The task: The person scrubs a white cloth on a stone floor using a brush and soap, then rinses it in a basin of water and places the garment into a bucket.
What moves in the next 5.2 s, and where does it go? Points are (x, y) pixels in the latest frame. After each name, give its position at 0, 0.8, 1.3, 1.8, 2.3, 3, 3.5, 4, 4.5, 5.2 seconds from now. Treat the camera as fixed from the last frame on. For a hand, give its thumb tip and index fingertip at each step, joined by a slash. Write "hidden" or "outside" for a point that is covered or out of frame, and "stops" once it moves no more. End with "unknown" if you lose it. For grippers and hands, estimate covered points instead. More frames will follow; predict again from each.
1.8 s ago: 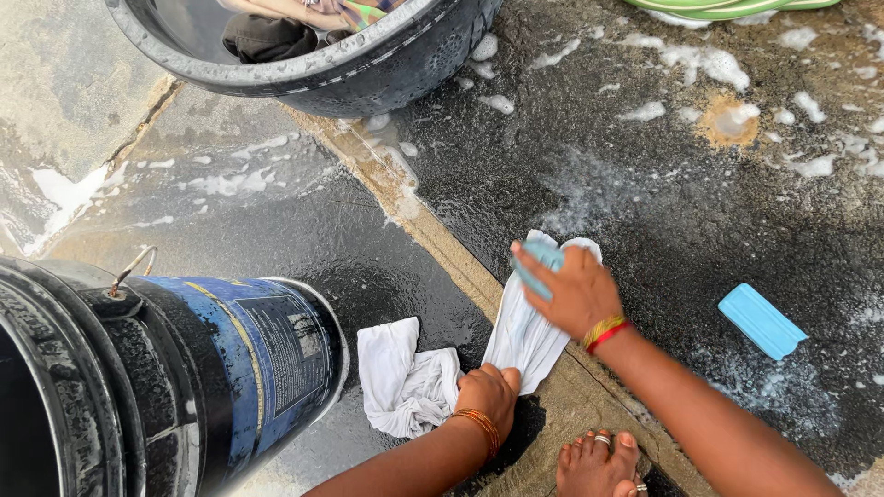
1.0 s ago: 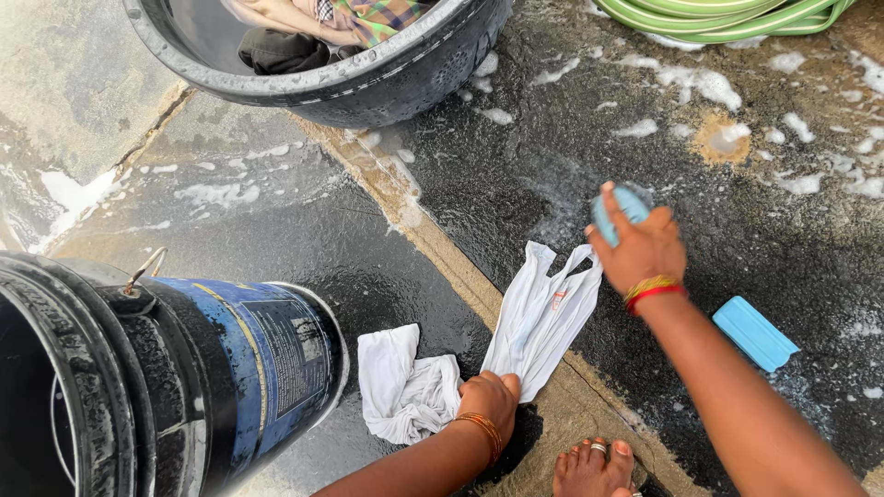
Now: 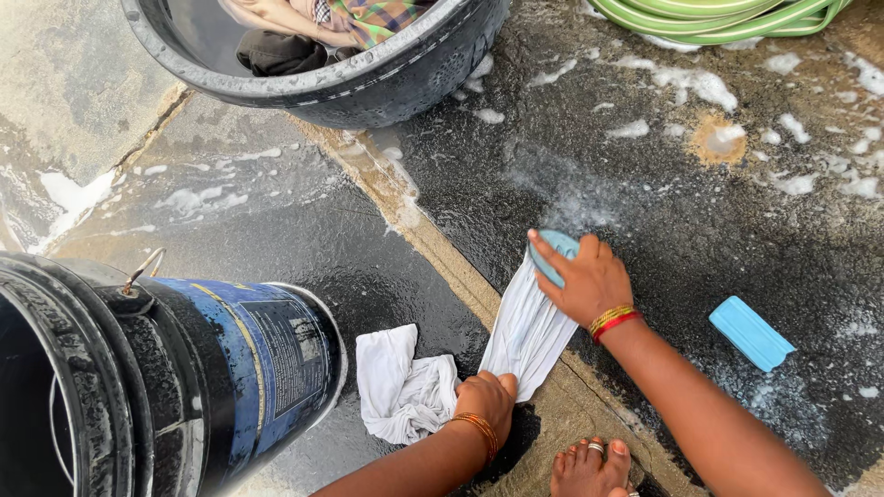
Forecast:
white cloth: (477, 355) (483, 353) (486, 350) (696, 321) (654, 299) (610, 269) (612, 257) (614, 243) (597, 240) outside
light blue oval scrub brush: (558, 258) (690, 237) (711, 275) stops
left hand: (497, 408)/(490, 389) (491, 406)/(478, 368) (550, 331)/(517, 292) outside/(755, 289) (546, 257)/(536, 272) (631, 303)/(617, 246) (651, 277)/(632, 250) (654, 252)/(622, 198) (634, 259)/(581, 211) outside
right hand: (537, 281)/(528, 240) (648, 247)/(670, 204) (597, 327)/(624, 231) (557, 337)/(574, 265) (708, 338)/(640, 241) (578, 342)/(649, 207) (572, 297)/(570, 253) (562, 282)/(578, 238) (550, 280)/(565, 247) (589, 311)/(578, 313)

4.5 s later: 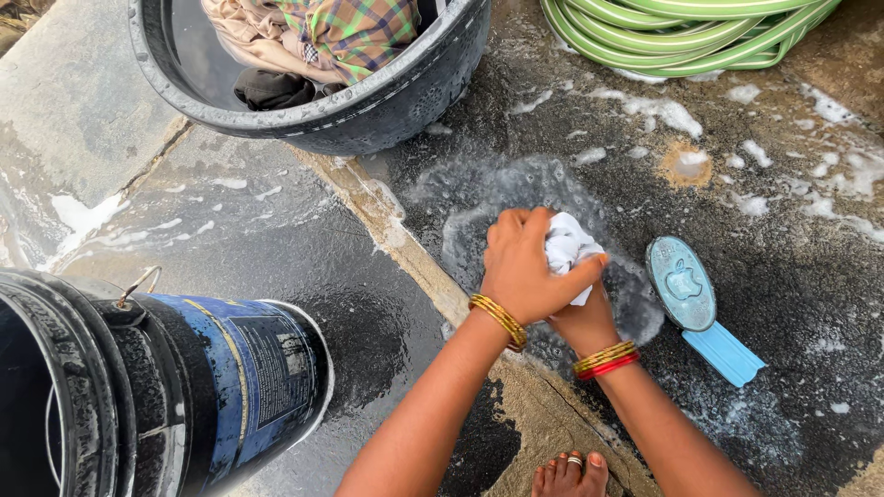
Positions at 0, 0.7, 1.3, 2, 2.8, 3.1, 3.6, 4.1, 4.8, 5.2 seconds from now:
white cloth: (569, 254) (436, 1) outside outside stops
red and blue garment: hidden hidden (81, 390) (81, 390) (84, 385) (94, 413) (8, 471) outside outside outside
left hand: (601, 272)/(552, 227) (378, 29)/(386, 35) (593, 457)/(581, 449) (596, 453)/(580, 453) (601, 453)/(591, 437) (602, 453)/(593, 428) (211, 360)/(198, 315) (82, 389)/(5, 324) (106, 308)/(68, 302) outside
right hand: (530, 293)/(544, 262) (566, 323)/(558, 325) (579, 372)/(583, 361) (598, 375)/(604, 345) (600, 379)/(606, 351) (593, 388)/(600, 360) (592, 390)/(598, 368) (595, 400)/(602, 376) (596, 406)/(600, 383) (598, 412)/(604, 390)

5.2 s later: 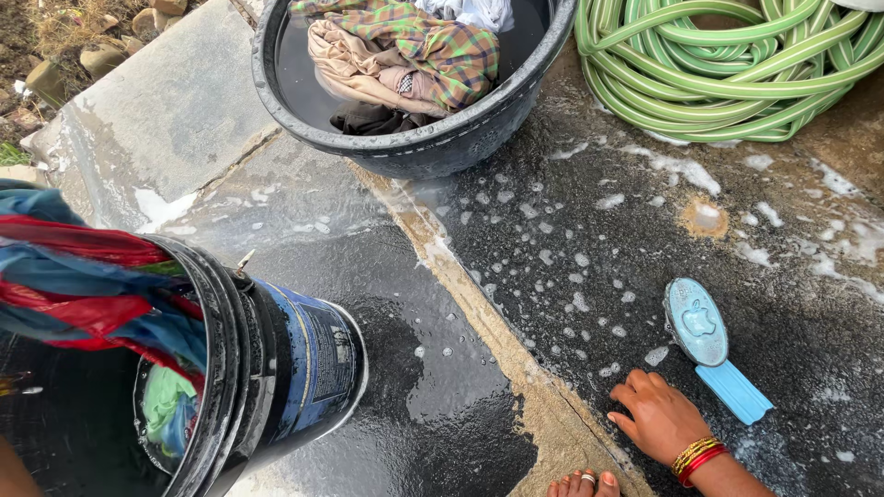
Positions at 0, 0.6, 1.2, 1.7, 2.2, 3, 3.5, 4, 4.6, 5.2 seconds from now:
red and blue garment: (97, 287) (124, 276) (178, 333) (175, 396) (175, 396) (127, 384) (123, 465) outside (14, 484) (14, 484)
light green cloth: (166, 400) (166, 400) (171, 385) (176, 374) (110, 384) (26, 430) (26, 430) (26, 430) (128, 382) (120, 342)
left hand: (73, 228)/(80, 234) (57, 247)/(74, 260) (193, 352)/(170, 330) (208, 352)/(186, 325) (455, 424)/(438, 372) outside/(612, 476) outside/(617, 476) outside/(616, 474) outside/(611, 476) outside/(611, 478)
right hand: (612, 419)/(617, 401) (614, 425)/(617, 404) (611, 426)/(615, 406) (614, 432)/(615, 408) outside/(727, 469) outside outside outside/(751, 486) outside/(748, 492) outside

